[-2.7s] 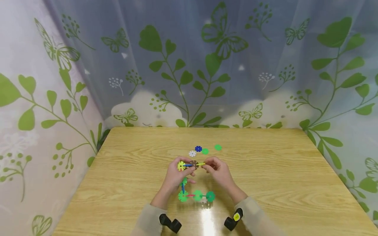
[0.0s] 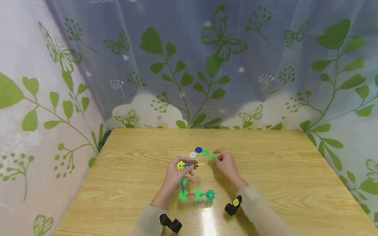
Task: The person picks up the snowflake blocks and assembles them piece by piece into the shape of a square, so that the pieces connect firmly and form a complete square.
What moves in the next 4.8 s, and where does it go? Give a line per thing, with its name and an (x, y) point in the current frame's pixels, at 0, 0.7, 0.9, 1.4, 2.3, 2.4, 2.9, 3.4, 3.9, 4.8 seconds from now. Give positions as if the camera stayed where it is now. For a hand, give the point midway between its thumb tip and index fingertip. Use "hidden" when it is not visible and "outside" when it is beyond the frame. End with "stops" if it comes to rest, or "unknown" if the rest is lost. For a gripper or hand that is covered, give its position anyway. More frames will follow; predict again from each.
multicolored snowflake block assembly: (184, 181) (185, 180) (185, 181) (185, 181) (187, 180) (186, 179) (186, 182) (190, 186) (191, 188) (190, 195)
green snowflake block: (213, 156) (210, 162) (209, 162) (208, 162) (207, 162) (206, 162) (207, 159) (206, 158) (204, 160) (200, 162)
left hand: (192, 161) (193, 161) (193, 161) (193, 161) (194, 160) (194, 160) (195, 161) (196, 163) (198, 165) (200, 164)
right hand: (212, 153) (210, 158) (209, 159) (208, 159) (207, 160) (206, 159) (207, 156) (207, 154) (204, 157) (200, 159)

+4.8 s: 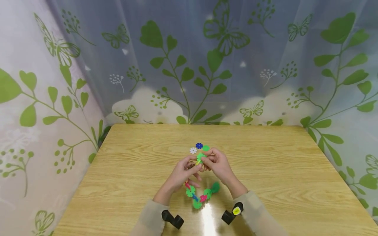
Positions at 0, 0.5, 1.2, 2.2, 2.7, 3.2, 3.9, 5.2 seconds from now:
multicolored snowflake block assembly: (191, 191) (189, 189) (185, 185) (185, 185) (187, 184) (189, 185) (190, 185) (192, 187)
green snowflake block: (201, 158) (198, 158) (186, 150) (186, 150) (186, 151) (187, 151) (188, 151) (189, 154)
green snowflake block: (206, 148) (206, 148) (206, 148) (208, 149) (207, 151) (198, 153) (196, 154) (195, 155)
left hand: (201, 160) (199, 159) (184, 149) (184, 148) (185, 148) (187, 148) stops
right hand: (201, 155) (200, 153) (209, 145) (207, 148) (207, 150) (197, 154) (195, 154) (194, 154)

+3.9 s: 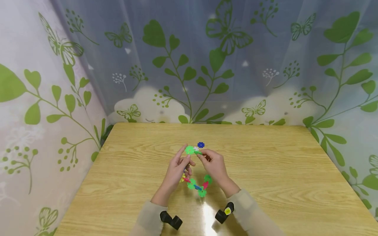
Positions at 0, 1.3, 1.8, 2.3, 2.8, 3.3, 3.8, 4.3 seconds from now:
multicolored snowflake block assembly: (192, 184) (193, 185) (190, 186) (190, 188) (187, 190) stops
green snowflake block: (198, 153) (197, 154) (196, 155) (194, 156) stops
right hand: (197, 153) (195, 153) (195, 154) (195, 155) (205, 145) (205, 143) (201, 142) (201, 144)

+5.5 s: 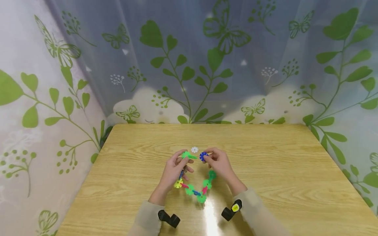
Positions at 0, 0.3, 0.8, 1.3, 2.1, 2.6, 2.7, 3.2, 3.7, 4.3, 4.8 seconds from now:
blue snowflake block: (204, 157) (202, 158) (202, 159) (202, 160) (202, 161) (199, 161) (198, 161) (195, 160) stops
right hand: (203, 153) (202, 154) (202, 156) (202, 156) (201, 157) (198, 157) (198, 157) (201, 151) (198, 146) (194, 147) (193, 148)

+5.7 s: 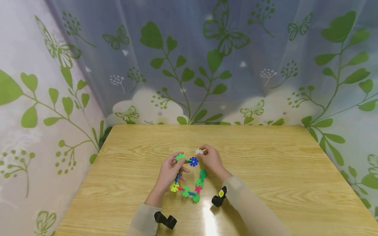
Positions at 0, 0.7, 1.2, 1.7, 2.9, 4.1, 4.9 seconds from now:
multicolored snowflake block assembly: (186, 191) (187, 190) (190, 189) (192, 192) (192, 184) (195, 183) (195, 186)
green snowflake block: (187, 161) (186, 160) (187, 158) (187, 161) (182, 154) (183, 156) (184, 158)
blue snowflake block: (193, 161) (192, 159) (193, 158) (194, 160) (189, 152) (189, 155) (190, 156)
white snowflake block: (199, 151) (202, 159) (201, 159) (201, 160) (196, 151) (196, 152) (197, 155)
right hand: (198, 150) (201, 158) (201, 159) (201, 160) (206, 157) (208, 151) (206, 153)

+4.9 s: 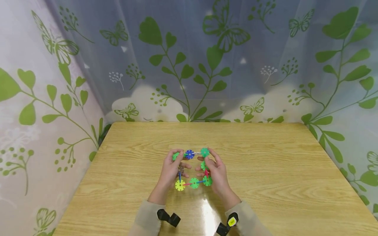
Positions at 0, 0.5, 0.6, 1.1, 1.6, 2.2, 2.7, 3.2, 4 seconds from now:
green snowflake block: (176, 157) (176, 157) (176, 157) (178, 159) (180, 160) (180, 160) (180, 159) (179, 159) (190, 157)
green snowflake block: (184, 155) (184, 156) (183, 156) (185, 158) hidden hidden hidden hidden (195, 157)
blue snowflake block: (190, 154) (190, 154) (190, 155) (191, 157) (192, 159) (193, 160) (192, 159) (192, 159) (200, 157)
white snowflake block: (197, 153) (197, 153) (197, 153) (197, 156) (200, 158) (200, 160) (199, 159) (199, 159) (206, 157)
left hand: (184, 149) (184, 150) (184, 150) (185, 152) (188, 154) (188, 154) (188, 155) (188, 154) (191, 147)

